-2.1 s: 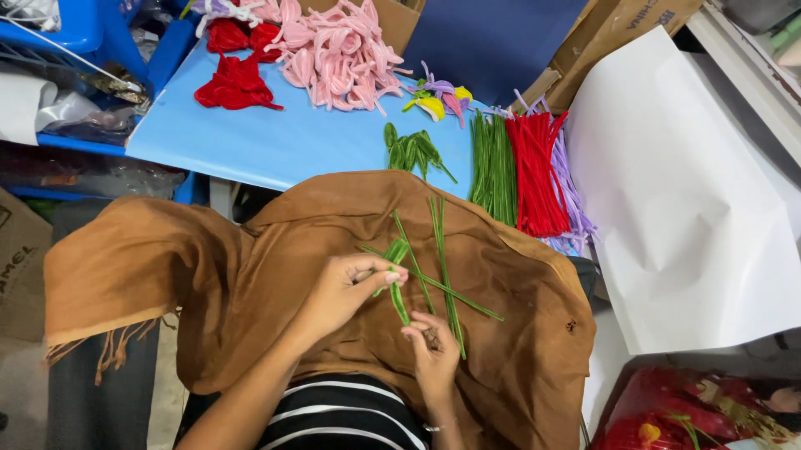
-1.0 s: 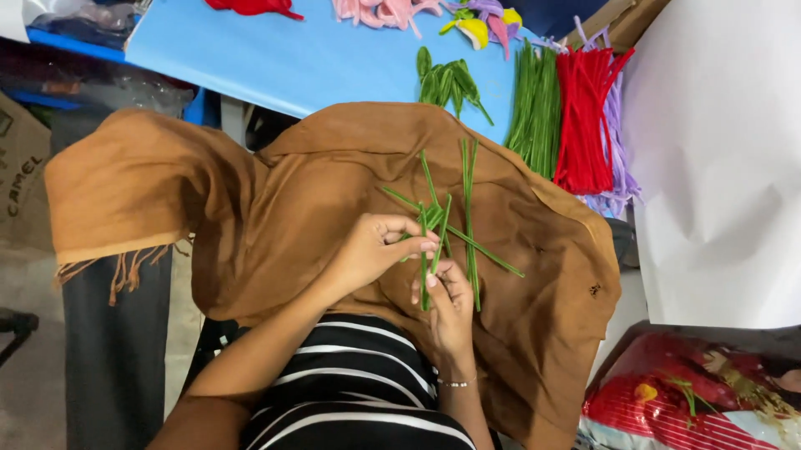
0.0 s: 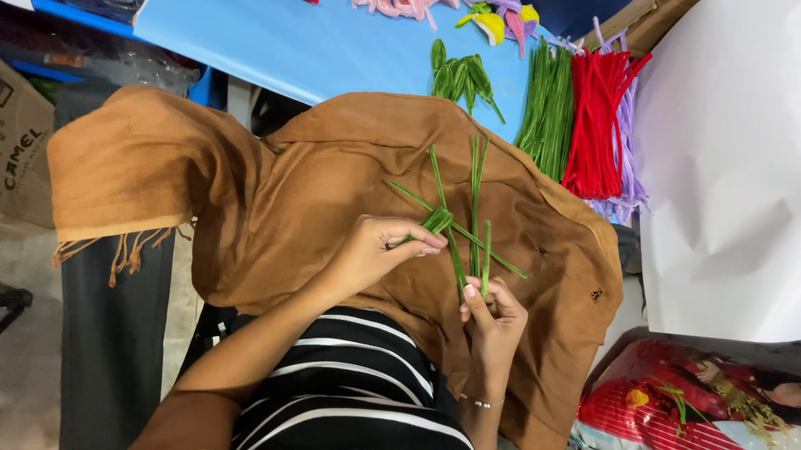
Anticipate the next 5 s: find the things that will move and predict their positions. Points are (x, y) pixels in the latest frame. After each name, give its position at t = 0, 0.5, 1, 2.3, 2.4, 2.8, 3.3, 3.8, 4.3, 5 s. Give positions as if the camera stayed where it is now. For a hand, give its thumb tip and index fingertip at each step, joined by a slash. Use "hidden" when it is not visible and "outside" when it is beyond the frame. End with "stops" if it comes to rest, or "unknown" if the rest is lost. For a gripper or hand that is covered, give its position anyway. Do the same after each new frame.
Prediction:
green pipe-cleaner leaf: (437, 225) (454, 260) (462, 271) (484, 271) (484, 267) (475, 246) (460, 244) (466, 251) (450, 242) (433, 256)
left hand: (433, 248)/(441, 244) (436, 284)/(452, 279) (426, 287)/(437, 299) (447, 298)/(466, 300) (446, 294)/(467, 295) (435, 275)/(457, 276) (421, 259)/(441, 260) (428, 269)/(448, 271) (425, 274)/(443, 275) (421, 273)/(433, 248)
right hand: (466, 286)/(466, 280) (479, 280)/(473, 271) (472, 261)/(450, 272) (575, 233)/(557, 230) (580, 229)/(562, 229) (550, 205)/(537, 180) (448, 244)/(439, 240) (454, 254)/(443, 255) (450, 245)/(436, 250) (450, 247)/(442, 244)

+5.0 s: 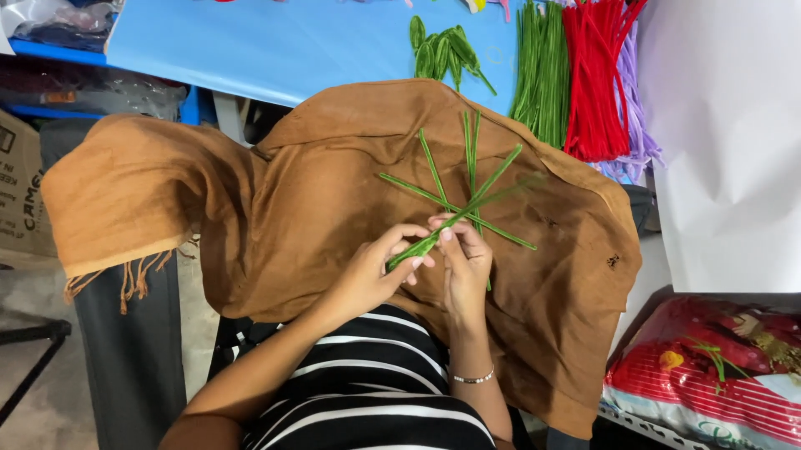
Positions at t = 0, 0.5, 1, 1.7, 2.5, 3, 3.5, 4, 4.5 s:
green pipe-cleaner leaf: (429, 241) (424, 230) (441, 278) (454, 273) (435, 220) (442, 242) (427, 240) (431, 199) (455, 206)
left hand: (418, 260)/(427, 233) (405, 233)/(412, 226) (437, 298)/(440, 273) (440, 248)/(429, 252) (436, 226)/(438, 215) (444, 242)/(441, 238) (430, 241)/(425, 241) (446, 211)/(465, 160) (401, 221)/(419, 196)
right hand: (447, 230)/(439, 227) (498, 242)/(506, 233) (465, 273)/(444, 277) (433, 271)/(444, 274) (464, 231)/(477, 223) (445, 255)/(447, 255) (445, 249)/(446, 258) (431, 223)/(439, 227) (439, 229)/(437, 226)

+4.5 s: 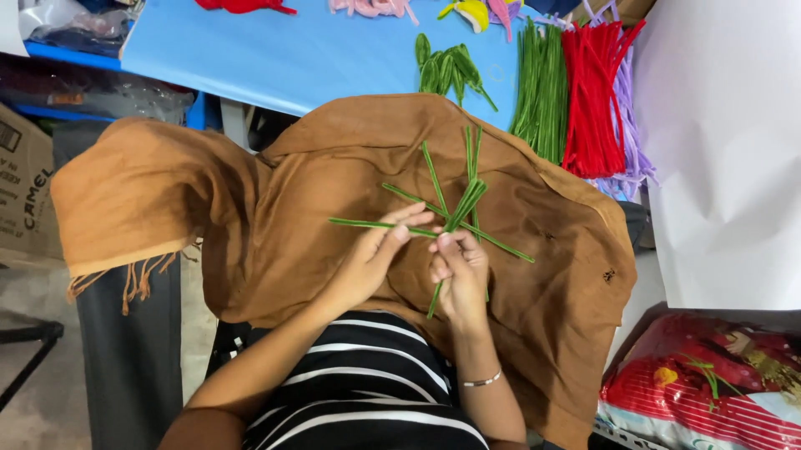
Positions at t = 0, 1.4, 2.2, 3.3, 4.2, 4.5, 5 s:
green pipe-cleaner leaf: (459, 215) (433, 239) (415, 243) (439, 235) (435, 238) (434, 233) (437, 241)
left hand: (407, 228)/(425, 203) (435, 229)/(436, 226) (419, 214)/(448, 202) (428, 243)/(440, 225) (434, 250)/(444, 238) stops
right hand: (443, 237)/(440, 234) (429, 254)/(431, 253) (405, 264)/(401, 269) (422, 254)/(416, 264) (454, 239)/(464, 229) (457, 233)/(462, 219) (453, 242)/(452, 228)

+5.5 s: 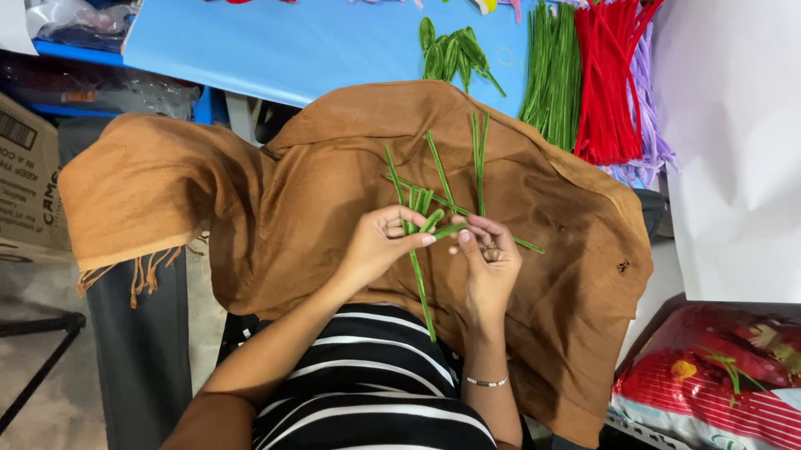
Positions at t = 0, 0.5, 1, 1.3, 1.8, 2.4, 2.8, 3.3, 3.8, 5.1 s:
green pipe-cleaner leaf: (427, 222) (437, 233) (441, 234) (442, 238) (437, 237) (438, 247) (434, 223) (437, 235) (424, 201) (441, 246)
left hand: (433, 241)/(427, 223) (439, 249)/(446, 234) (438, 261)/(448, 254) (443, 269)/(449, 263) (435, 266)/(451, 254) (432, 274)/(455, 254) (427, 253)/(447, 228) (431, 263)/(455, 250) (432, 225)/(447, 192) (444, 274)/(458, 258)
right hand: (462, 231)/(473, 216) (449, 243)/(455, 230) (449, 236)/(452, 228) (449, 241)/(453, 232) (454, 237)/(454, 228) (453, 239)/(472, 215) (456, 228)/(471, 205) (456, 225)/(455, 219) (424, 264)/(416, 255) (469, 234)/(470, 228)

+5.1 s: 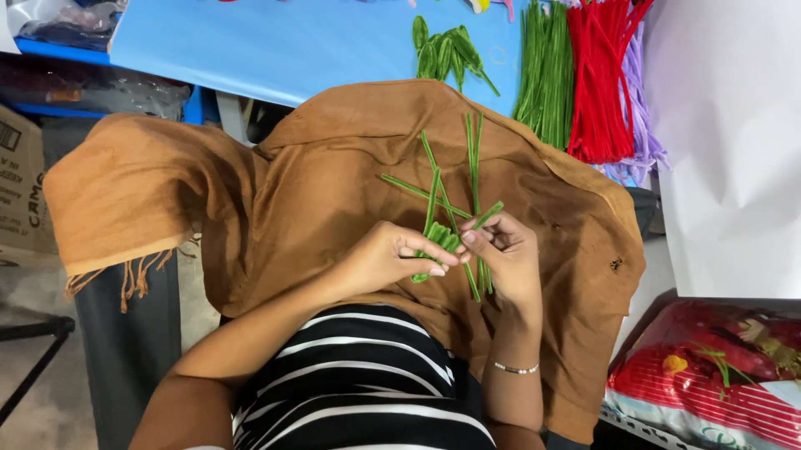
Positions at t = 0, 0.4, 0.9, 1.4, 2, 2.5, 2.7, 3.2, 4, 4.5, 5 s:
green pipe-cleaner leaf: (438, 244) (439, 269) (439, 291) (434, 289) (441, 243) (441, 242) (451, 248) (443, 251) (454, 252) (448, 275) (443, 210)
left hand: (441, 271)/(455, 256) (445, 292)/(469, 265) (443, 321)/(476, 291) (439, 315)/(466, 280) (440, 259)/(451, 228) (444, 245)/(446, 235) (449, 253)/(453, 242) (440, 259)/(445, 251) (463, 254)/(472, 245) (447, 275)/(462, 272) (443, 212)/(452, 202)
right hand: (466, 231)/(466, 225) (468, 256)/(451, 225) (464, 290)/(445, 268) (450, 264)/(448, 263) (456, 235)/(453, 238) (458, 237)/(460, 236) (474, 250)/(477, 250) (451, 236)/(452, 229) (467, 257)/(473, 266) (464, 252)/(463, 249) (441, 223)/(447, 228)

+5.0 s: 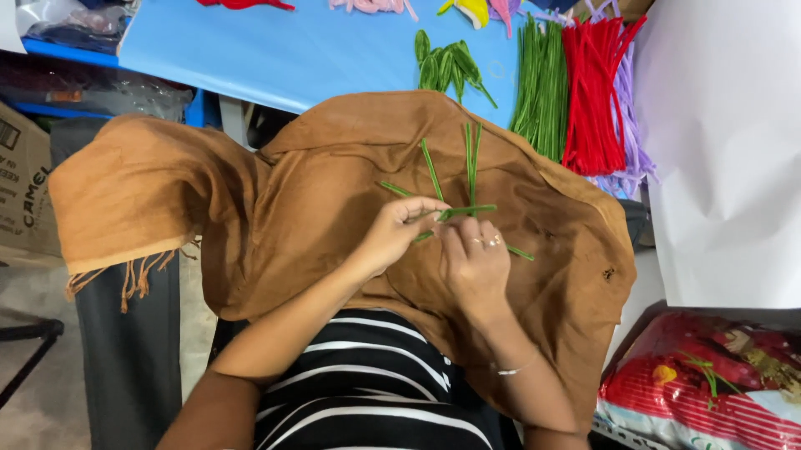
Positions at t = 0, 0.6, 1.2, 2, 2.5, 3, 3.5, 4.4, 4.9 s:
green pipe-cleaner leaf: (443, 215) (449, 231) (425, 291) (434, 294) (433, 268) (417, 235) (433, 235) (449, 232) (454, 235)
left hand: (442, 217)/(451, 208) (449, 231)/(456, 222) (422, 294)/(431, 285) (436, 288)/(445, 283) (427, 276)/(443, 269) (420, 249)/(428, 221) (432, 243)/(437, 226) (447, 256)/(453, 233) (437, 237)/(451, 228)
right hand: (442, 227)/(446, 232) (462, 226)/(469, 232) (440, 275)/(430, 280) (439, 298)/(433, 284) (442, 289)/(439, 284) (426, 254)/(422, 257) (442, 237)/(439, 229) (465, 222)/(469, 219) (478, 217)/(479, 219)

